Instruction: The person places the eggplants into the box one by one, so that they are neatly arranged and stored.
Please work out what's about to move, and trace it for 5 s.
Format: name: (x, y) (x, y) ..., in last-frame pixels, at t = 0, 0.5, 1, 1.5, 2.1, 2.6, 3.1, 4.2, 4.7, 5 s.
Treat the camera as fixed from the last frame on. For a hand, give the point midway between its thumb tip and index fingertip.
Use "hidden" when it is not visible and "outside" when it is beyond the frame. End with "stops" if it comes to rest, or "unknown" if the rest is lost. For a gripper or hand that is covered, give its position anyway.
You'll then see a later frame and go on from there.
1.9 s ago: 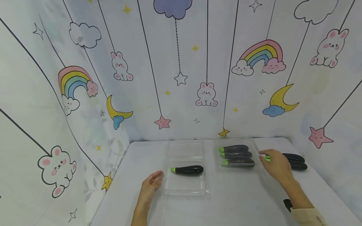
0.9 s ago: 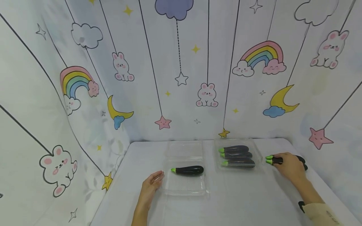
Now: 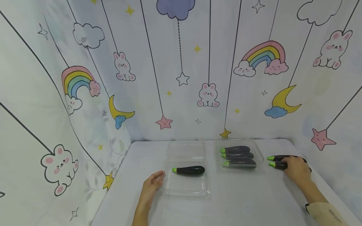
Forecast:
dark purple eggplant with green stem: (290, 166) (290, 165) (290, 161) (288, 158) (279, 157) (270, 159) (260, 160) (245, 161) (238, 160) (232, 161)
right hand: (288, 166) (289, 165) (289, 161) (287, 157) (276, 156) (268, 157) (258, 159) (243, 160) (235, 160) (230, 160)

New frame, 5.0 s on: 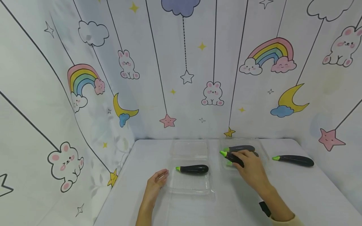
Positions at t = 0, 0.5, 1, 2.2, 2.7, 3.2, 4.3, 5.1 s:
dark purple eggplant with green stem: (237, 161) (229, 161) (219, 163) (198, 166) (193, 170) (190, 174) (192, 175) (193, 176)
right hand: (235, 160) (226, 160) (216, 163) (196, 167) (189, 171) (188, 175) (191, 176) (197, 171)

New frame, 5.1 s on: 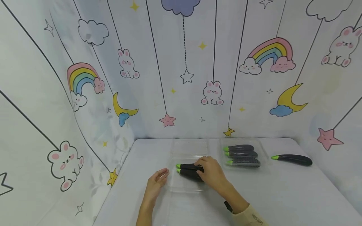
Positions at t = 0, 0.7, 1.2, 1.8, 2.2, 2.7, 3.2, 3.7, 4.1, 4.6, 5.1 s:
right hand: (197, 170) (217, 161) (229, 158) (240, 156) (251, 156) (260, 154) (272, 151) (282, 156) (290, 158) (294, 159) (294, 158)

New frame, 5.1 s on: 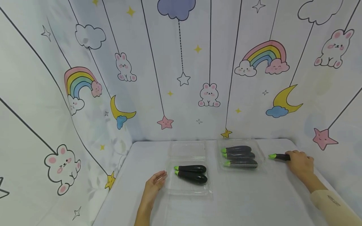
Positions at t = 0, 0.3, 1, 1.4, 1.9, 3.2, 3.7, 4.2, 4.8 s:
dark purple eggplant with green stem: (290, 158) (290, 156) (289, 152) (284, 149) (277, 148) (250, 151) (232, 152) (217, 156) (205, 160)
right hand: (291, 158) (292, 157) (289, 152) (286, 149) (279, 148) (250, 151) (231, 152) (216, 156) (204, 160)

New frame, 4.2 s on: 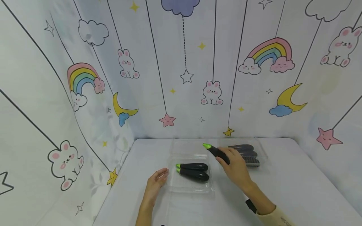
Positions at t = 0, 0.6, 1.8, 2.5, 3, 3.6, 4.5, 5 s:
dark purple eggplant with green stem: (220, 154) (208, 159) (192, 174) (190, 182) (191, 183) stops
left hand: (167, 174) (166, 175) (166, 174) (168, 174) (167, 174) (166, 173) (168, 159) (171, 159)
right hand: (219, 154) (206, 159) (193, 174) (192, 183) (194, 183) (210, 163) (214, 158) (213, 158)

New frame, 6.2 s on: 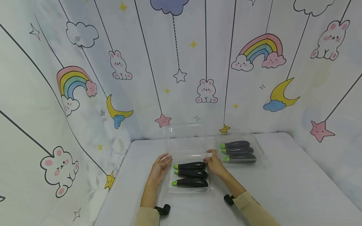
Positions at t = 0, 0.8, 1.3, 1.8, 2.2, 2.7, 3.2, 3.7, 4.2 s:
left hand: (168, 159) (166, 159) (166, 162) (166, 162) (166, 162) (162, 166) (163, 178) (165, 187) (167, 189)
right hand: (209, 155) (209, 156) (209, 158) (211, 158) (213, 161) (215, 165) (215, 175) (214, 187) (214, 189)

